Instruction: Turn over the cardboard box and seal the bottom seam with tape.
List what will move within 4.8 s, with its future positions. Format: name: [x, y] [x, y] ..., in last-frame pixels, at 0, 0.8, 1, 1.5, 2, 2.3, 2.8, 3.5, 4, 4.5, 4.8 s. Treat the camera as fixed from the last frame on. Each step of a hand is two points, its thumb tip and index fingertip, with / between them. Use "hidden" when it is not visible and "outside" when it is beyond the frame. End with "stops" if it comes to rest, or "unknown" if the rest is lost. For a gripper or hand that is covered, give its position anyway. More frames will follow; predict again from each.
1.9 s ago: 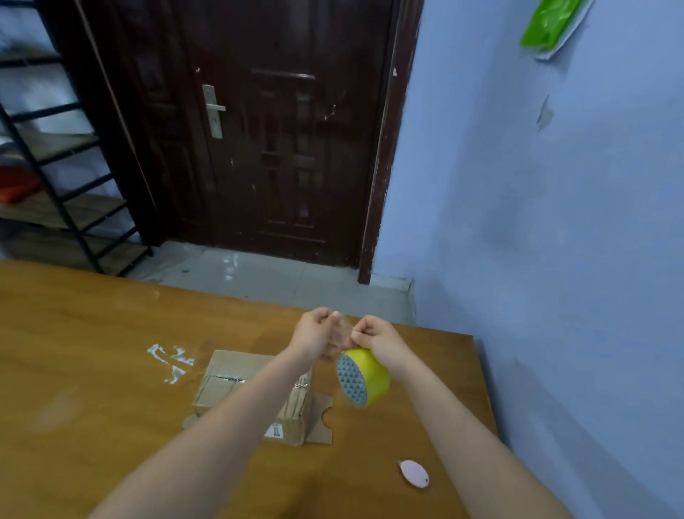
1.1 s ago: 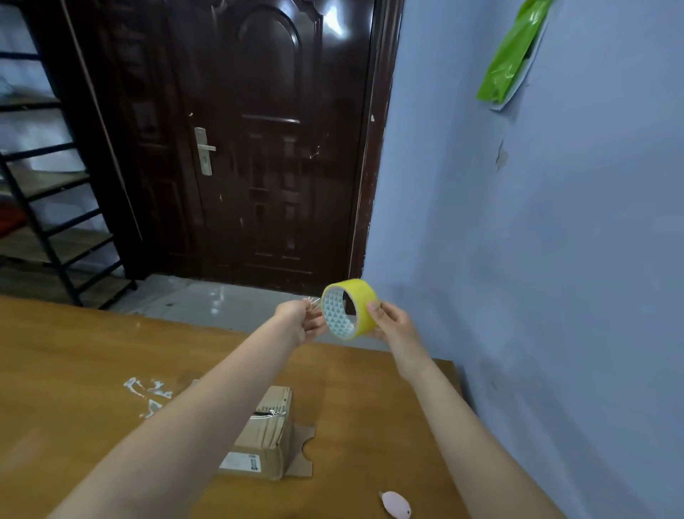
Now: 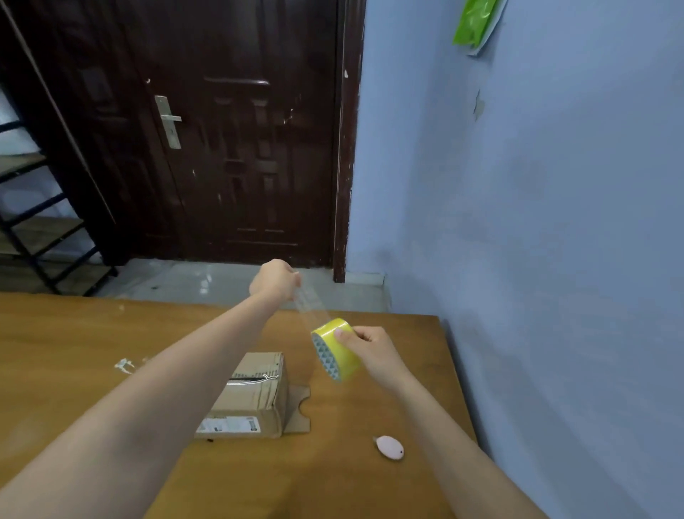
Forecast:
yellow roll of packing tape: [337, 349] [268, 390] [252, 392] [256, 411] [263, 413] [258, 417] [262, 432] stops
left hand: [296, 273]/[299, 284] [292, 329]/[285, 338] [287, 331]/[278, 340] [288, 340]/[280, 354] [291, 332]/[284, 346] [289, 338]/[284, 351] [289, 339]/[283, 353] [291, 339]/[285, 350] [291, 337]/[290, 345] [291, 338]/[289, 349] [291, 340]/[284, 350]
right hand: [334, 331]/[348, 353] [272, 371]/[266, 387] [260, 373]/[251, 387] [265, 389]/[259, 403] [269, 383]/[266, 400] [264, 386]/[264, 403] [272, 405]/[266, 424] [271, 405]/[259, 421] [271, 403]/[264, 419] [272, 406]/[265, 422] [274, 409]/[265, 424]

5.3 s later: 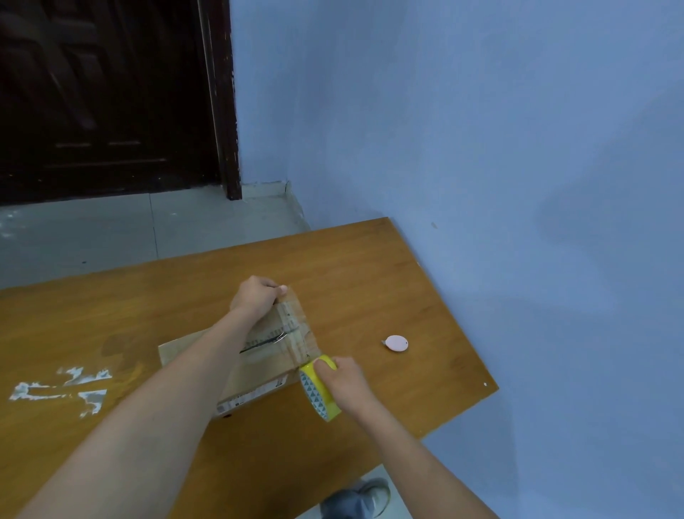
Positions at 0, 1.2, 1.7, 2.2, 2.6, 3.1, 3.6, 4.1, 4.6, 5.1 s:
yellow roll of packing tape: [320, 387] [317, 384] [317, 384] [304, 382] [305, 382] [305, 382] [303, 384] [302, 385] [300, 392] [305, 404]
left hand: [285, 286]/[282, 296] [273, 300]/[271, 313] [260, 292]/[266, 294] [270, 301]/[269, 287] [263, 295]/[269, 289] [278, 321]/[266, 288] [276, 394]/[280, 345] [263, 365]/[280, 328] [266, 357]/[278, 321] [267, 357]/[279, 322]
right hand: [313, 361]/[318, 379] [308, 355]/[313, 361] [308, 355]/[313, 365] [296, 357]/[304, 370] [298, 361]/[300, 375] [296, 359]/[301, 372] [296, 359]/[291, 371] [297, 377]/[289, 380] [292, 380]/[288, 392] [297, 395]/[308, 414]

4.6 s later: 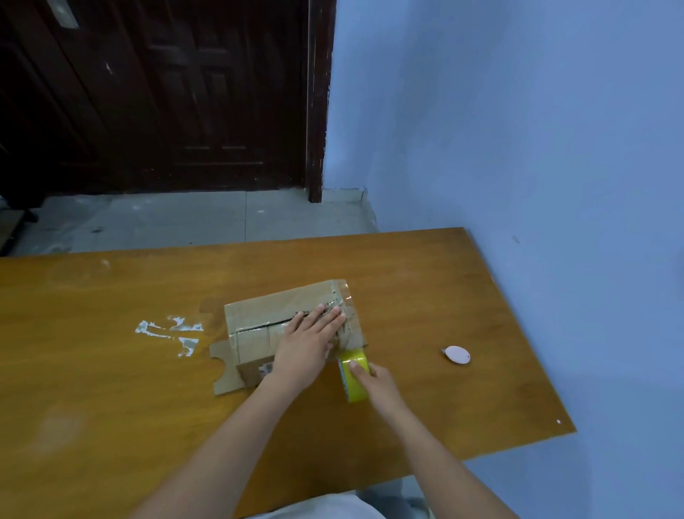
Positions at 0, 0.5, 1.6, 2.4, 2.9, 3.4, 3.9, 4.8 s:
yellow roll of packing tape: [354, 375] [357, 387] [361, 400] stops
small pink oval cutter: [456, 354] [456, 354] [456, 354] [456, 354] [454, 355] [421, 333] [381, 357] [376, 357]
left hand: [328, 336]/[343, 305] [329, 336]/[343, 306] [370, 391]/[346, 316] stops
right hand: [348, 362]/[343, 373] [351, 378]/[359, 398] [369, 388]/[359, 411] [371, 374]/[369, 387] [454, 362]/[455, 350] [409, 338]/[411, 339] [373, 369]/[368, 355] [364, 365]/[363, 354]

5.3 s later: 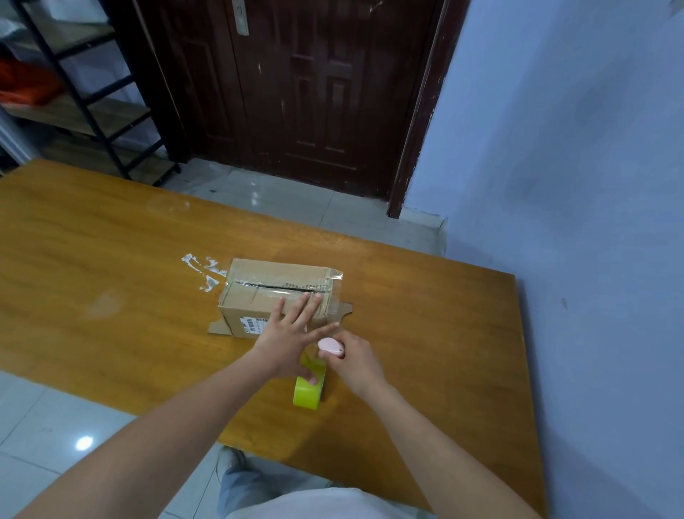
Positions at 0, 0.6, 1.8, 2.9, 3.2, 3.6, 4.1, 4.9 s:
yellow roll of packing tape: [310, 385] [310, 385] [310, 385] [308, 386] [307, 392] [323, 393] [381, 394] [343, 366]
small pink oval cutter: [331, 347] [331, 345] [404, 386] stops
left hand: [320, 380]/[338, 317] [321, 376]/[336, 315] [323, 380]/[330, 307] [319, 317]/[322, 294] [320, 314]/[322, 294] [320, 316]/[321, 293] [313, 325]/[317, 302] [298, 331]/[305, 305]
right hand: [318, 352]/[327, 340] [319, 348]/[328, 341] [339, 359]/[355, 340] [312, 356]/[313, 355] [312, 365]/[311, 363] [338, 368]/[336, 364] [380, 361]/[374, 367] [363, 354]/[376, 330]

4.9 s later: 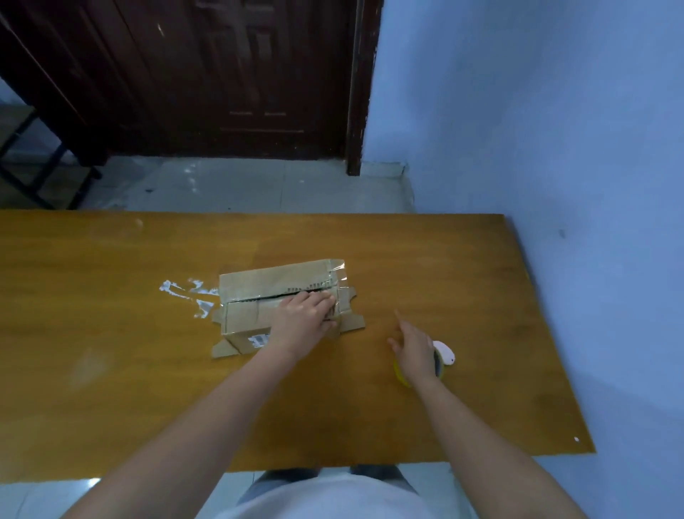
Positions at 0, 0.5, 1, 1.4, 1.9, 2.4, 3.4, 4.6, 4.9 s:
left hand: [327, 336]/[326, 308] [342, 311]/[332, 280] [308, 319]/[286, 270] [295, 319]/[283, 274] stops
right hand: [393, 336]/[398, 308] [397, 287]/[389, 277] [327, 323]/[353, 276] [356, 304]/[357, 279] [340, 282]/[328, 278] [339, 291]/[331, 281] [334, 281]/[327, 278] [333, 260]/[333, 262] [338, 259]/[339, 265]

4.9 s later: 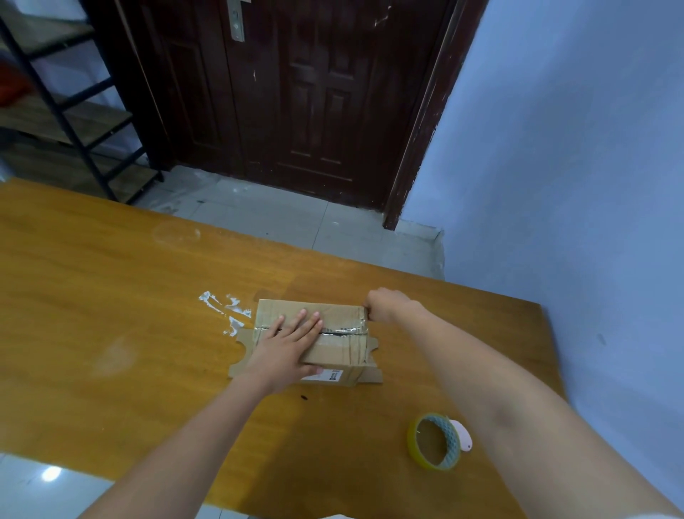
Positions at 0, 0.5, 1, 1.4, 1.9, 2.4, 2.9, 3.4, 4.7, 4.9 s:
cardboard box: [310, 341] [310, 341] [310, 341] [299, 341] [269, 334] stops
left hand: [323, 364]/[321, 315] [323, 366]/[322, 317] [323, 366]/[321, 316] [286, 358]/[313, 315] [281, 320]/[286, 317] [260, 381]/[291, 362] [272, 386]/[288, 382] [265, 387]/[281, 387] [282, 371]/[294, 348] [280, 371]/[294, 356]
right hand: [375, 312]/[374, 318] [376, 324]/[375, 328] [387, 325]/[377, 327] [368, 336]/[364, 341] [336, 360]/[327, 352] [322, 341]/[301, 332] [312, 337]/[306, 330] [313, 336]/[307, 326] [321, 342]/[302, 336] [316, 337]/[299, 333]

